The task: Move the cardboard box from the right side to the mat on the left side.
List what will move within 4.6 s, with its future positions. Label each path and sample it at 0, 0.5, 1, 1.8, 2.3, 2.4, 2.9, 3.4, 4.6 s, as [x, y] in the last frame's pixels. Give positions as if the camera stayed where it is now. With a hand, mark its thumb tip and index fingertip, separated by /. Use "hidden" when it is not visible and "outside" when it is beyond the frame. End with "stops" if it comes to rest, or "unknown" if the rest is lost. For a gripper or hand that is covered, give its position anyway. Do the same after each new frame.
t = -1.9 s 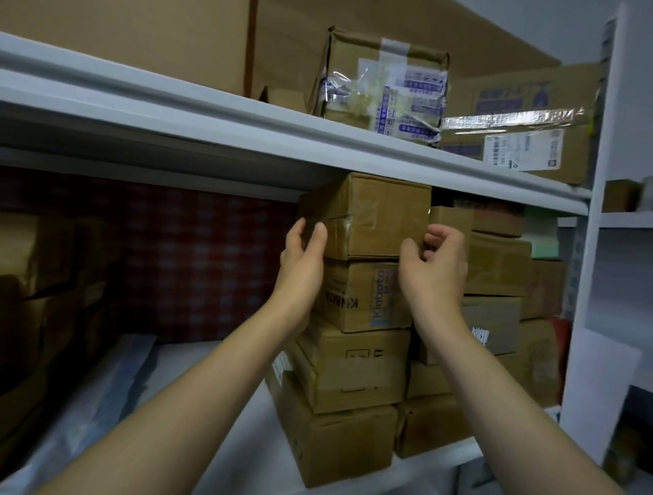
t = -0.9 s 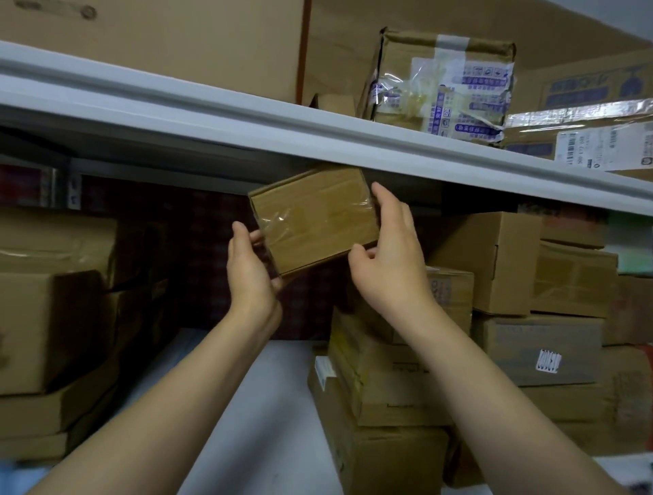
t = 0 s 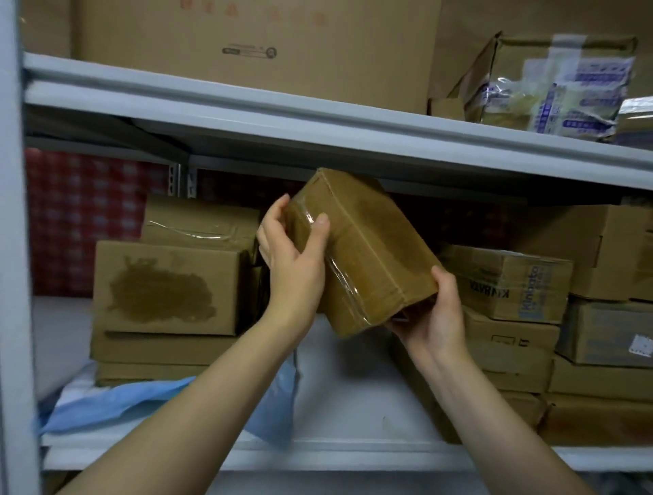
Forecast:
small cardboard box with clear tape and stains: [362, 252] [229, 231] [155, 203] [145, 199] [137, 202] stops
small Kinbata printed cardboard box: [507, 283] [507, 283] [507, 283] [507, 283] [507, 283] [507, 283] [507, 283] [507, 283] [425, 260]
narrow plain cardboard box with white label: [587, 250] [587, 250] [587, 250] [587, 250] [587, 250] [587, 250] [587, 250] [587, 250] [489, 223]
left hand: [324, 217]/[291, 192] [162, 205]/[143, 182] [77, 182]/[46, 159] [151, 228]/[88, 172] [158, 253]/[101, 201] [161, 257]/[110, 207] [283, 278]/[262, 245] [484, 281]/[460, 259] [440, 254]/[398, 252]
right hand: [428, 264]/[409, 259] [365, 230]/[313, 232] [225, 218]/[259, 194] [222, 228]/[255, 211] [217, 258]/[248, 233] [222, 263]/[251, 240] [359, 288]/[374, 267] [570, 304]/[589, 292] [517, 265]/[561, 235]

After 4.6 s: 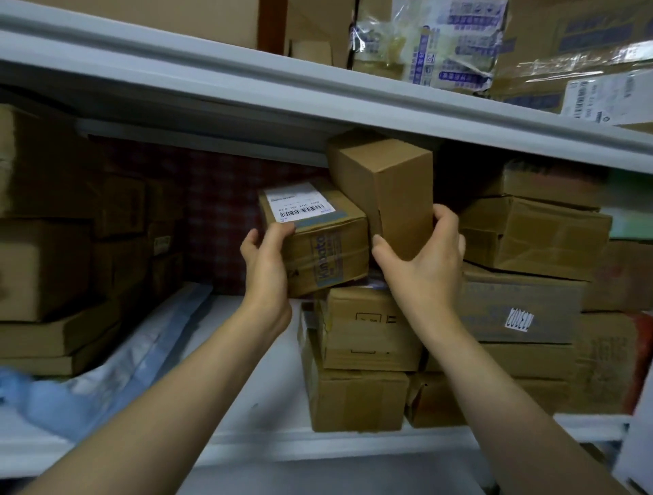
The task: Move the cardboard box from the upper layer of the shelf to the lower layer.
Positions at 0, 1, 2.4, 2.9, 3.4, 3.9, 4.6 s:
small Kinbata printed cardboard box: [314, 235] [46, 359] outside outside outside outside outside
narrow plain cardboard box with white label: [383, 194] [33, 413] outside outside outside outside outside
left hand: [292, 222]/[273, 224] outside outside outside outside outside outside
right hand: [377, 234]/[426, 201] [218, 379]/[178, 376] outside outside outside outside outside

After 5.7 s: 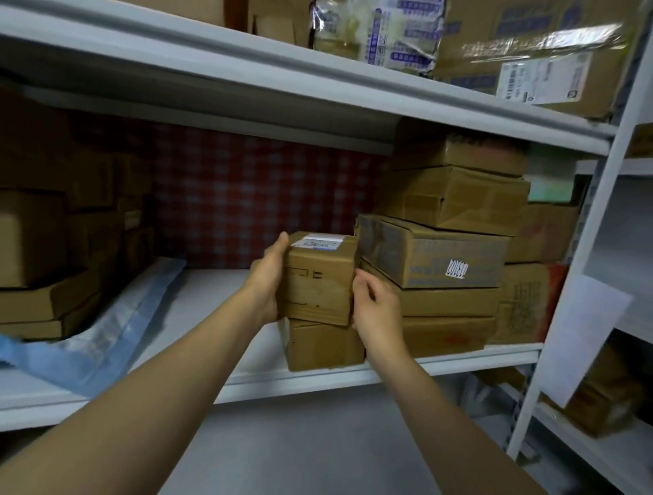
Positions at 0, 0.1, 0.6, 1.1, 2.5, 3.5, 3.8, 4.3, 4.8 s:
cardboard box with blue-edged shipping label: [318, 276] [308, 275] [227, 269] [213, 312] outside outside outside outside outside
long taped cardboard box with barcode label: [321, 344] [321, 344] [305, 320] [297, 326] outside outside [115, 479] [31, 482] outside
left hand: [297, 230]/[302, 253] [282, 241]/[282, 257] [178, 259]/[165, 267] [165, 309]/[153, 316] outside outside outside outside outside
right hand: [354, 272]/[349, 265] [352, 271]/[338, 267] [326, 309]/[356, 308] [321, 326]/[329, 323] outside outside [101, 485]/[92, 484] [34, 438]/[19, 447] outside

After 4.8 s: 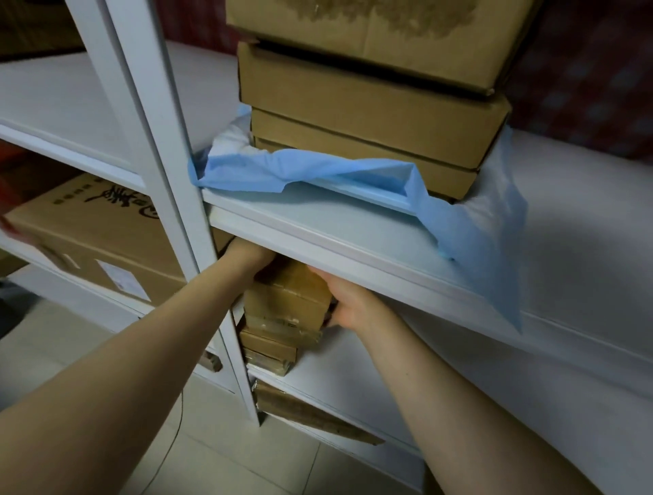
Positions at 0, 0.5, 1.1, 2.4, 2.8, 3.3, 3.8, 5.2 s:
cardboard box with blue-edged shipping label: [281, 327] [267, 325] [276, 321] stops
long taped cardboard box with barcode label: [291, 293] [275, 293] [277, 289] [284, 285] stops
left hand: [282, 230]/[279, 227] [285, 244]/[282, 241] [294, 235]/[291, 233] [487, 364]/[436, 398] outside unknown
right hand: [304, 262]/[298, 276] [284, 251]/[284, 268] [294, 243]/[286, 260] [461, 369]/[445, 374] outside unknown

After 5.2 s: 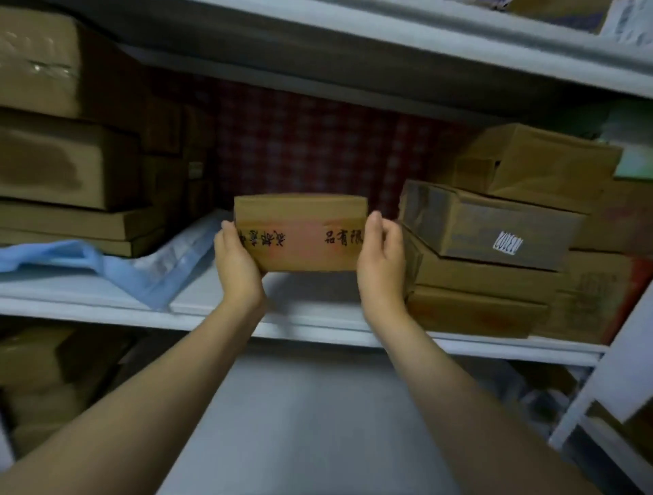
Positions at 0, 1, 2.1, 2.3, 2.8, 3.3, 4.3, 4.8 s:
flat cardboard box with pink stain: [301, 233] [198, 454] [146, 423] [137, 428] stops
cardboard box with red-cornered shipping label: [531, 166] [531, 166] [531, 166] [531, 166] [531, 166] [531, 166] [446, 142] [318, 224]
left hand: [226, 222]/[246, 220] [117, 471]/[140, 470] [106, 452]/[79, 467] [102, 449]/[86, 461] [342, 358]/[334, 388] [448, 199]/[438, 185] [386, 128]/[396, 135] [240, 214]/[254, 222]
right hand: [377, 209]/[364, 221] [248, 438]/[244, 440] [169, 452]/[179, 440] [202, 444]/[212, 435] [395, 363]/[378, 381] [569, 233]/[572, 230] [533, 139]/[528, 141] [403, 225]/[402, 201]

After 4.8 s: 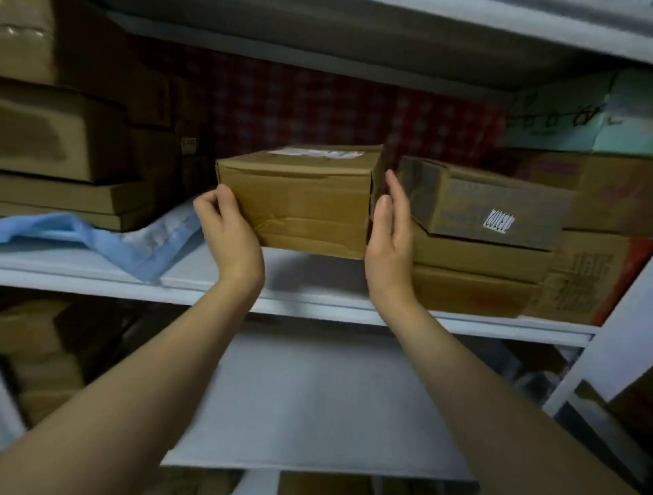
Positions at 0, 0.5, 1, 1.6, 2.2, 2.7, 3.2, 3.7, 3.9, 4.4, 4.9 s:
cardboard box with red-cornered shipping label: [303, 200] [246, 280] [215, 395] [182, 366] [153, 375] [159, 356] stops
blue-printed cardboard box with small white sticker: [485, 204] [485, 204] [485, 204] [485, 204] [485, 204] [485, 204] [485, 204] [476, 202] [457, 200] [308, 199] [229, 268]
left hand: [220, 187]/[233, 195] [96, 284]/[111, 301] [87, 412]/[103, 420] [110, 372]/[111, 368] [96, 380]/[75, 382] [110, 351]/[121, 360] [297, 258]/[299, 250] [426, 174]/[414, 170] [409, 161]/[397, 157] [231, 177]/[235, 170] [130, 283]/[134, 291]
right hand: [384, 200]/[386, 176] [302, 298]/[285, 288] [227, 417]/[225, 419] [183, 373]/[193, 372] [165, 374]/[179, 373] [223, 357]/[208, 366] [406, 271]/[386, 273] [571, 213]/[563, 224] [542, 201]/[533, 203] [385, 197]/[387, 190] [320, 293]/[302, 302]

